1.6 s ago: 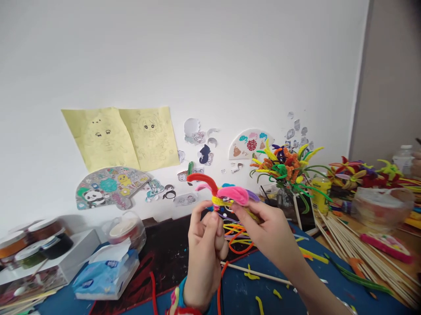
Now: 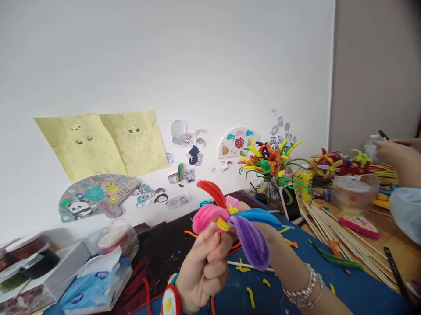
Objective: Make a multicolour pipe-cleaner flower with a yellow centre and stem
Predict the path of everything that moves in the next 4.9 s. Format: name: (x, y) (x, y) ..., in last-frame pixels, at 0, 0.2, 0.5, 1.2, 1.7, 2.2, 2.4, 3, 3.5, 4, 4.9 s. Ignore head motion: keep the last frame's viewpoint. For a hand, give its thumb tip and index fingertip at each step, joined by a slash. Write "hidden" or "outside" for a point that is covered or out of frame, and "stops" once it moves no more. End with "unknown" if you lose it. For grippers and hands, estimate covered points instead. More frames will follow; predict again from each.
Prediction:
multicolour pipe-cleaner flower: (229, 219) (224, 213) (215, 201) (209, 197) (215, 202) (212, 199) (214, 199) (219, 197) (216, 195) (212, 193) (210, 193)
left hand: (217, 236)/(214, 245) (218, 229)/(216, 231) (213, 216)/(206, 214) (209, 212)/(211, 221) (211, 224)/(211, 232) (213, 217)/(217, 229) (213, 222)/(213, 234) (214, 219)/(218, 219) (216, 217)/(222, 225) (212, 213)/(218, 219) (212, 215)/(219, 217)

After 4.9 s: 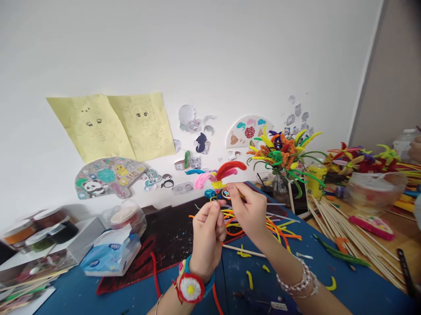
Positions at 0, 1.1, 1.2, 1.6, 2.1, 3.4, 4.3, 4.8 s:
multicolour pipe-cleaner flower: (217, 180) (220, 178) (221, 178) (219, 179) (223, 182) (236, 179) (230, 176) (230, 181)
left hand: (219, 202)/(225, 204) (220, 198)/(226, 210) (220, 198)/(222, 210) (219, 199)/(221, 209) (219, 206)/(225, 211) (232, 208)/(232, 218) (226, 203)/(228, 214) (229, 216)/(229, 229)
right hand: (231, 187)/(224, 192) (223, 186)/(229, 201) (222, 185)/(231, 202) (221, 186)/(227, 198) (217, 188)/(224, 198) (231, 189)/(235, 192) (237, 187)/(233, 187) (233, 191)/(230, 202)

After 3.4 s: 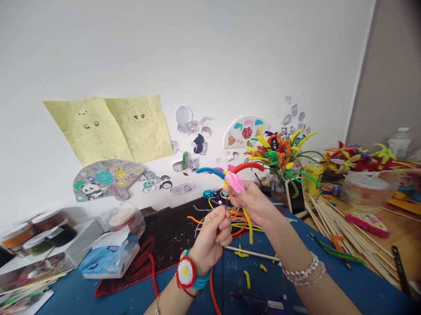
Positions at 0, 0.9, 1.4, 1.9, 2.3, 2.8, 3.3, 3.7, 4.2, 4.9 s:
multicolour pipe-cleaner flower: (230, 180) (225, 177) (225, 182) (230, 185) (229, 177) (228, 176) (233, 175) (218, 192) (209, 207) (203, 210)
left hand: (226, 208)/(227, 218) (221, 203)/(224, 215) (224, 217)/(224, 229) (225, 211)/(231, 223) (225, 209)/(221, 216) (221, 211)/(228, 224) (213, 210)/(208, 200) (153, 210)/(160, 201) (212, 217)/(207, 190) (209, 212)/(211, 203)
right hand: (226, 189)/(230, 193) (231, 188)/(228, 188) (227, 192)/(225, 202) (234, 192)/(244, 202) (230, 186)/(234, 193) (227, 188)/(237, 199) (232, 188)/(233, 191) (232, 198)/(239, 211) (223, 212)/(223, 216) (223, 219)/(219, 224)

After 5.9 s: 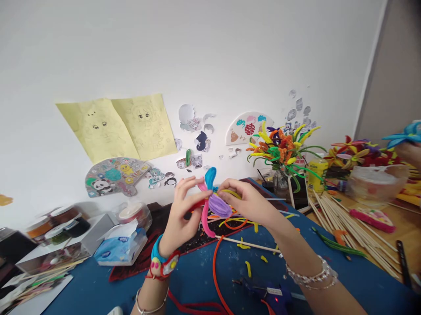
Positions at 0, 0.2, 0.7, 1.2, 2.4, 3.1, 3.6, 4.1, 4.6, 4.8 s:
multicolour pipe-cleaner flower: (212, 198) (206, 196) (199, 201) (211, 211) (203, 207) (207, 219) (202, 196) (201, 200) (198, 198) (199, 202)
left hand: (199, 205)/(211, 192) (197, 211)/(198, 181) (207, 208)/(207, 202) (209, 218)/(225, 215) (209, 217)/(212, 206) (209, 217)/(217, 216) (187, 208)/(184, 174) (204, 197)/(194, 180) (207, 200)/(198, 179) (206, 209)/(198, 185)
right hand: (217, 193)/(219, 199) (218, 192)/(216, 195) (213, 199)/(210, 202) (219, 209)/(221, 218) (225, 205)/(217, 208) (215, 208)/(216, 219) (221, 192)/(219, 193) (219, 200)/(213, 195) (217, 200)/(212, 196) (216, 200)/(211, 202)

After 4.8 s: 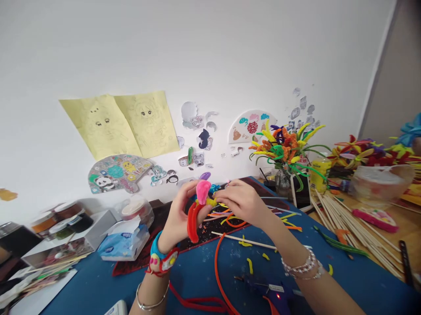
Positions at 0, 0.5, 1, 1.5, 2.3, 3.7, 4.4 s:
multicolour pipe-cleaner flower: (203, 199) (221, 224) (210, 194) (205, 191) (204, 205) (195, 193) (208, 184)
left hand: (210, 207)/(202, 183) (223, 230)/(241, 212) (189, 200)/(189, 172) (210, 204)/(203, 183) (212, 213)/(213, 208) (208, 195)/(198, 179) (205, 204)/(190, 172)
right hand: (220, 198)/(214, 199) (224, 215)/(225, 221) (227, 191)/(221, 191) (223, 191)/(219, 188) (217, 206)/(217, 212) (213, 199)/(209, 200) (220, 190)/(217, 192)

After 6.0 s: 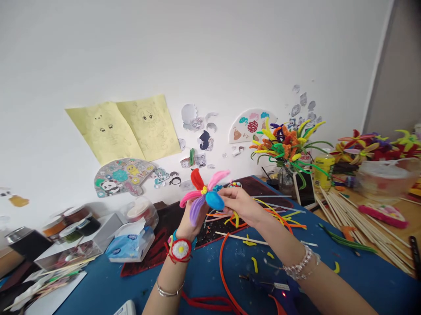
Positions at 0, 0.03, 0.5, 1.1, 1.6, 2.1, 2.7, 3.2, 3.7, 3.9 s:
multicolour pipe-cleaner flower: (205, 192) (205, 191) (199, 189) (204, 191) (204, 188) (199, 190) (198, 189) (196, 188) (198, 184) (202, 185)
left hand: (208, 196)/(205, 196) (210, 195)/(207, 194) (210, 192)/(212, 192) (205, 202)/(214, 198) (215, 193)/(214, 191) (205, 192)/(209, 189) (206, 194)/(206, 198) (209, 194)/(208, 192) (205, 189)/(209, 193) (207, 191)/(210, 196)
right hand: (214, 197)/(215, 205) (215, 195)/(215, 201) (216, 199)/(210, 198) (213, 205)/(215, 214) (221, 195)/(215, 197) (216, 199)/(212, 198) (216, 198)/(210, 200) (215, 197)/(215, 204) (218, 196)/(211, 198) (220, 198)/(213, 202)

